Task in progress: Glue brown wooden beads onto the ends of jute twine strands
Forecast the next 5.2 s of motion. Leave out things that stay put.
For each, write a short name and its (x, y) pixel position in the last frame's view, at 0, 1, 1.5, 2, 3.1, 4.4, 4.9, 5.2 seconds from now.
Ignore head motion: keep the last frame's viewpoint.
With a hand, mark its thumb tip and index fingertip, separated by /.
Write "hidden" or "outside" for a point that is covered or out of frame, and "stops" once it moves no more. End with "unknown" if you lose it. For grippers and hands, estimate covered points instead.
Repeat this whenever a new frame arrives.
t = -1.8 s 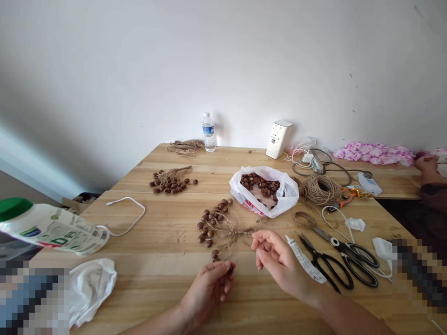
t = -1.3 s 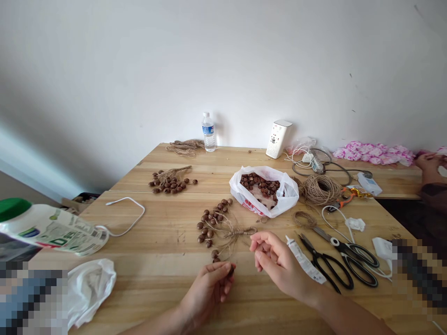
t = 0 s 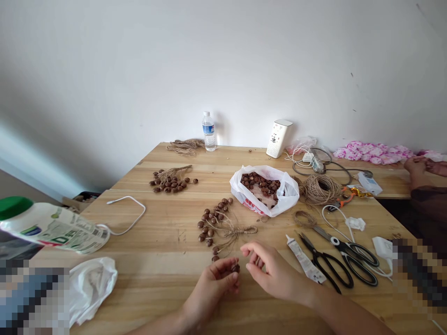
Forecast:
left hand: (240, 274)/(240, 262) (238, 275)/(243, 260) (239, 277)/(244, 261) (237, 275)/(244, 271) (237, 267)/(241, 268) (238, 266)/(241, 270) stops
right hand: (251, 266)/(241, 255) (247, 267)/(244, 252) (247, 269)/(244, 261) (245, 269)/(238, 258) (245, 270)/(247, 272) stops

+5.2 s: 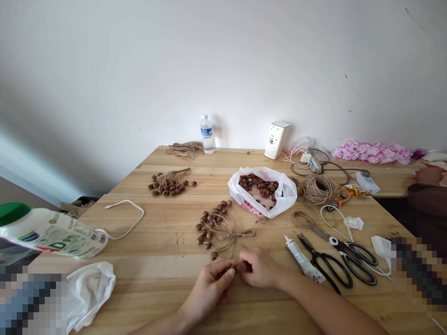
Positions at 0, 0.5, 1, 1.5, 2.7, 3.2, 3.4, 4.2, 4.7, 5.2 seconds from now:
left hand: (235, 268)/(239, 274) (236, 267)/(240, 270) (236, 267)/(240, 268) (237, 267)/(240, 269) (233, 265)/(237, 266) (236, 270)/(240, 264) (236, 271)/(242, 263) (237, 271)/(238, 255) (233, 268)/(233, 257) (226, 267)/(229, 268)

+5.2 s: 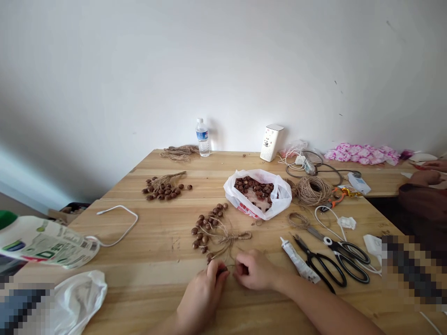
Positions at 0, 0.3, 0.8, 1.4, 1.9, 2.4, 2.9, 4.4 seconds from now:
brown wooden bead: (222, 272) (219, 272) (206, 280) stops
left hand: (222, 270)/(225, 271) (219, 270)/(224, 270) (210, 274)/(218, 266) (210, 314)/(225, 310) (214, 303)/(225, 306) (216, 298)/(225, 305) (218, 295)/(225, 304) (226, 275)/(232, 251)
right hand: (239, 274)/(240, 275) (239, 277)/(239, 275) (239, 281)/(238, 278) (258, 199)/(256, 198) (258, 198)/(258, 194) (250, 216)/(249, 208) (256, 204)/(254, 196) (238, 263)/(228, 258)

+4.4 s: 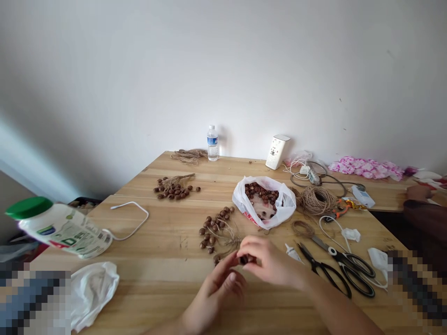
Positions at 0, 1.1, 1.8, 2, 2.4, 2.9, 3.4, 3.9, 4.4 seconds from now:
brown hollow bead half: (242, 261) (238, 281) (235, 275) (235, 273) (236, 273) (235, 275) stops
brown hollow bead half: (249, 259) (241, 280) (239, 273) (240, 270) (239, 271) (239, 273) stops
left hand: (235, 275)/(240, 253) (235, 275)/(240, 284) (232, 268)/(237, 280) (232, 268)/(239, 278) (236, 279)/(243, 273) (237, 279)/(245, 275) (238, 281)/(245, 278) (234, 282)/(240, 271) (237, 284)/(246, 282)
right hand: (246, 265)/(237, 258) (240, 292)/(223, 275) (240, 276)/(233, 272) (240, 277)/(234, 269) (242, 274)/(235, 269) (244, 274)/(235, 272) (244, 276)/(237, 274) (244, 280)/(238, 272) (243, 283)/(238, 274)

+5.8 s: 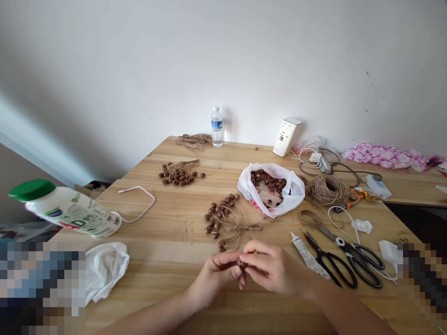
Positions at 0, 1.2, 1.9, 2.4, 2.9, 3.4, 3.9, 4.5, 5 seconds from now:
brown hollow bead half: (241, 263) (240, 265) (245, 271) (248, 277) (250, 276) (248, 271) (247, 265) (242, 259) (242, 261)
brown hollow bead half: (244, 264) (244, 265) (251, 271) (262, 261) (262, 262) (262, 262) (262, 262) hidden hidden
white glue tube: (309, 257) (309, 257) (309, 257) (309, 257) (309, 257) (312, 261) (303, 248) (266, 253) (267, 256)
left hand: (243, 269)/(250, 267) (243, 274)/(248, 271) (250, 277)/(246, 291) (247, 282)/(255, 273) (250, 276)/(255, 275) (245, 267)/(252, 268) (243, 261)/(250, 260) (237, 254)/(243, 256) (237, 256)/(244, 257)
right hand: (250, 269)/(237, 266) (251, 273)/(238, 263) (256, 274)/(243, 272) (269, 262)/(256, 258) (276, 248)/(271, 253) (298, 250)/(297, 237) (299, 243)/(293, 241) (270, 256)/(257, 253) (267, 259)/(256, 258)

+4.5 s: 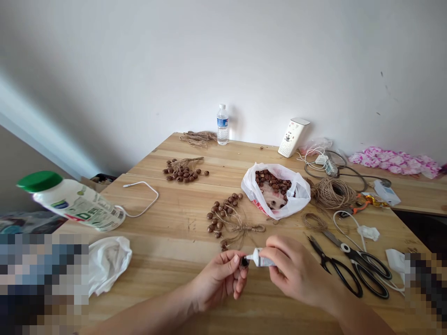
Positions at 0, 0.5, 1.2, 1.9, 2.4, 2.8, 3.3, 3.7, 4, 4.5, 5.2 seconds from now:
white glue tube: (273, 259) (279, 262) (286, 262) (291, 264) (291, 269) (291, 268) (293, 268) (293, 267) (295, 268) (298, 271) (296, 275)
right hand: (274, 260)/(261, 257) (271, 263)/(259, 261) (275, 261)/(263, 261) (278, 262)/(269, 264) (276, 266)/(264, 268) (274, 263)/(263, 267) (278, 265)/(267, 267) (279, 264)/(267, 265) (281, 266)/(271, 269) (279, 267)/(268, 267) (279, 270)/(266, 269)

